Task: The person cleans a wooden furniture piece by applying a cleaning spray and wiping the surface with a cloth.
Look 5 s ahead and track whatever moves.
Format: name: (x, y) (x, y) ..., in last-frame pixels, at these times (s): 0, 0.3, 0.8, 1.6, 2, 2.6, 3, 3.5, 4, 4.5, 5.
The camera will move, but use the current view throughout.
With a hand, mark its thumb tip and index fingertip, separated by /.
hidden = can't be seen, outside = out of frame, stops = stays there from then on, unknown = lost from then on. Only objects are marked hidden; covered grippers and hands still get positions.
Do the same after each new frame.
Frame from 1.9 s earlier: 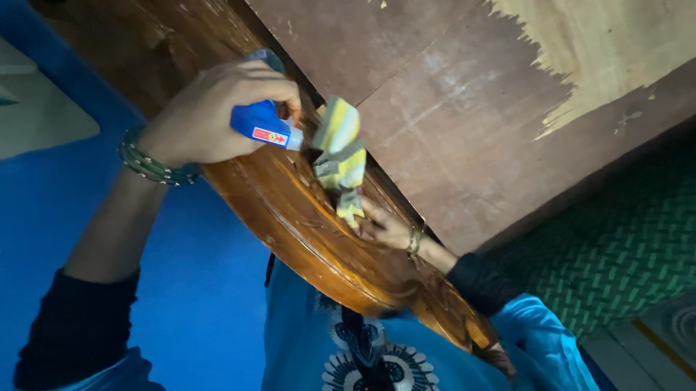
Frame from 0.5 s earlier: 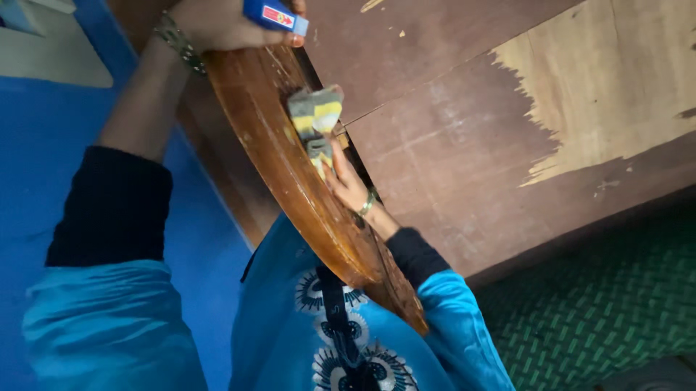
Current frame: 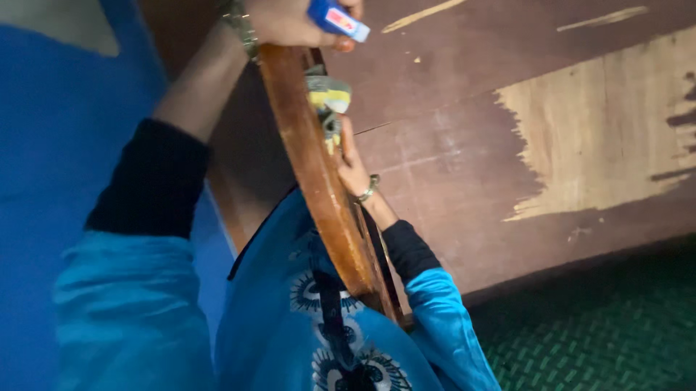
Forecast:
blue spray bottle: (335, 20) (342, 17) (340, 17) (329, 22) (329, 23) (329, 23) (356, 100) (353, 96) (354, 95) (358, 92) (361, 95)
yellow and grey striped cloth: (327, 104) (348, 149) (343, 150) (324, 104) (334, 136) (337, 153) (341, 168) (349, 176) (348, 165) (336, 153) (341, 166)
left hand: (355, 52)/(354, 37) (359, 52)/(352, 36) (359, 53)/(354, 30) (349, 50)/(350, 25) (346, 52)/(352, 30) (347, 62)/(353, 34) (372, 129)/(367, 98) (370, 119)/(368, 93) (369, 118)/(371, 93) (375, 118)/(369, 91) (376, 113)/(373, 88)
right hand: (333, 158)/(344, 124) (344, 185)/(361, 151) (345, 184)/(358, 152) (321, 147)/(330, 119) (331, 177)/(339, 144) (337, 192)/(348, 163) (337, 195)/(349, 169) (344, 212)/(354, 185) (345, 196)/(349, 179) (338, 190)/(341, 167) (341, 199)/(342, 182)

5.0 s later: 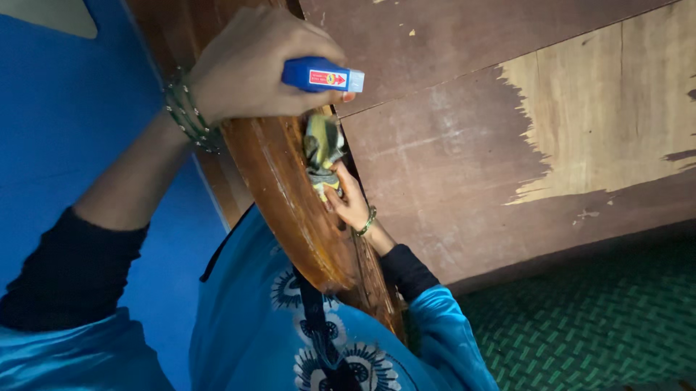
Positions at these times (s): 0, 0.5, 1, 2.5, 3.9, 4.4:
blue spray bottle: (320, 75) (318, 75) (318, 68) (320, 48) outside outside
yellow and grey striped cloth: (323, 152) (328, 164) (323, 153) (307, 147) (271, 95) (246, 78)
left hand: (338, 97)/(335, 67) (335, 96)/(337, 66) (336, 87)/(334, 54) (345, 66)/(332, 38) outside outside
right hand: (325, 187)/(326, 168) (325, 194)/(337, 165) (329, 197)/(333, 163) (308, 199)/(315, 176) (275, 186)/(266, 151) (261, 168)/(250, 120)

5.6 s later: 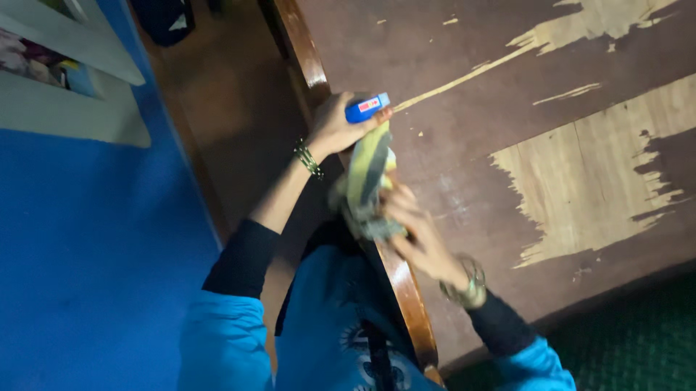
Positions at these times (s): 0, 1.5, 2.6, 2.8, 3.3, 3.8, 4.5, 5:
blue spray bottle: (365, 108) (354, 119) (360, 116) (364, 122) (366, 121) (367, 122) (371, 141) (370, 138)
yellow and grey striped cloth: (368, 182) (393, 225) (361, 182) (357, 175) (364, 189) (357, 194) (370, 212) (360, 210)
left hand: (388, 117)/(356, 98) (386, 117)/(377, 115) (385, 126)/(379, 115) (386, 135)/(378, 120) (391, 132)/(376, 121) (391, 134)/(378, 122) (387, 162)/(385, 144) (384, 158)/(387, 141)
right hand: (385, 236)/(379, 212) (400, 260)/(385, 233) (354, 208)/(352, 186) (344, 195)/(355, 175) (354, 221)/(359, 196) (348, 225)/(361, 200) (361, 238)/(373, 204) (349, 240)/(356, 212)

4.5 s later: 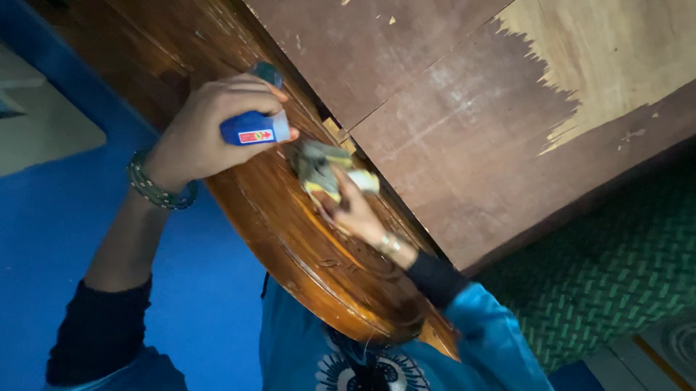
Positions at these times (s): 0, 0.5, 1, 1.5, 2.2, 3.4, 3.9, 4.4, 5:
blue spray bottle: (253, 122) (251, 118) (251, 117) (248, 113) (243, 113) (244, 111) (243, 112) (257, 115) (327, 218)
yellow and grey striped cloth: (327, 172) (319, 169) (322, 173) (297, 121) (292, 96) (306, 103) (339, 141) (357, 169) (377, 174)
left hand: (287, 142)/(278, 117) (282, 139)/(278, 111) (285, 135)/(278, 114) (282, 129)/(274, 111) (279, 120)/(270, 99) (280, 125)/(272, 103) (279, 125)/(273, 100) (283, 132)/(281, 110) (331, 238)/(347, 210)
right hand: (326, 203)/(327, 163) (315, 208)/(316, 171) (317, 199)/(324, 161) (289, 156)/(286, 124) (303, 146)/(288, 116) (323, 149)/(311, 126) (339, 161)/(331, 144) (366, 182)/(355, 162) (364, 203)/(354, 182)

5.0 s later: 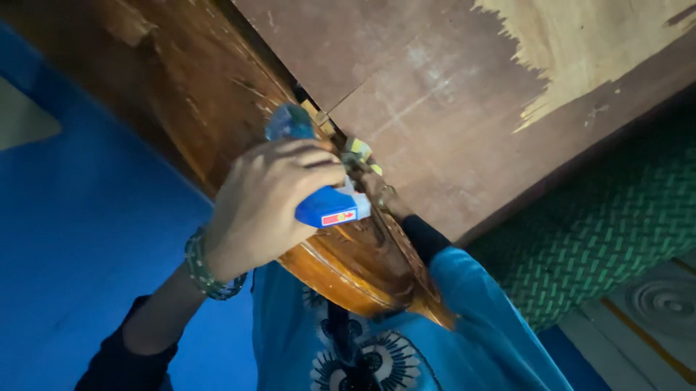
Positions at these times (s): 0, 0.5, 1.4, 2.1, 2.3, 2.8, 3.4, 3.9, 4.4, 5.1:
blue spray bottle: (319, 187) (316, 184) (314, 182) (311, 184) (313, 184) (311, 184) (371, 240) (361, 228) (348, 220) (339, 208)
yellow and grey striped cloth: (360, 157) (352, 156) (359, 170) (347, 173) (356, 197) (356, 194) (357, 186) (352, 183) (352, 188) (357, 198)
left hand: (324, 208)/(340, 178) (336, 203)/(335, 178) (332, 198)/(333, 176) (330, 195)/(333, 171) (333, 194)/(336, 172) (340, 196)/(332, 173) (389, 251)/(387, 231) (375, 236)/(378, 216) (373, 220)/(365, 205) (366, 208)/(353, 194)
right hand: (348, 187)/(337, 166) (350, 187)/(339, 164) (360, 201)/(346, 181) (370, 238)/(357, 215) (356, 238)/(351, 214) (358, 229)/(357, 211) (359, 236)/(348, 207) (356, 229)/(353, 215) (347, 227)/(343, 206) (360, 228)/(349, 212)

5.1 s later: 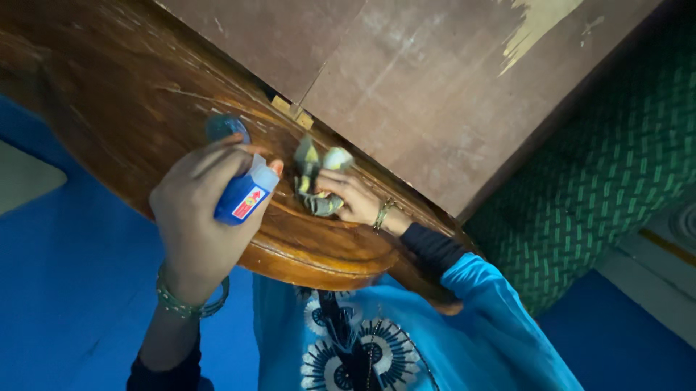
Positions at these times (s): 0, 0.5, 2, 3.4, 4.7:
yellow and grey striped cloth: (320, 175) (328, 172) (349, 171) (347, 173) (311, 179)
right hand: (331, 205)/(313, 191) (353, 208)/(333, 195) (372, 209)/(353, 194) (351, 198)/(337, 167) (318, 219)/(305, 184)

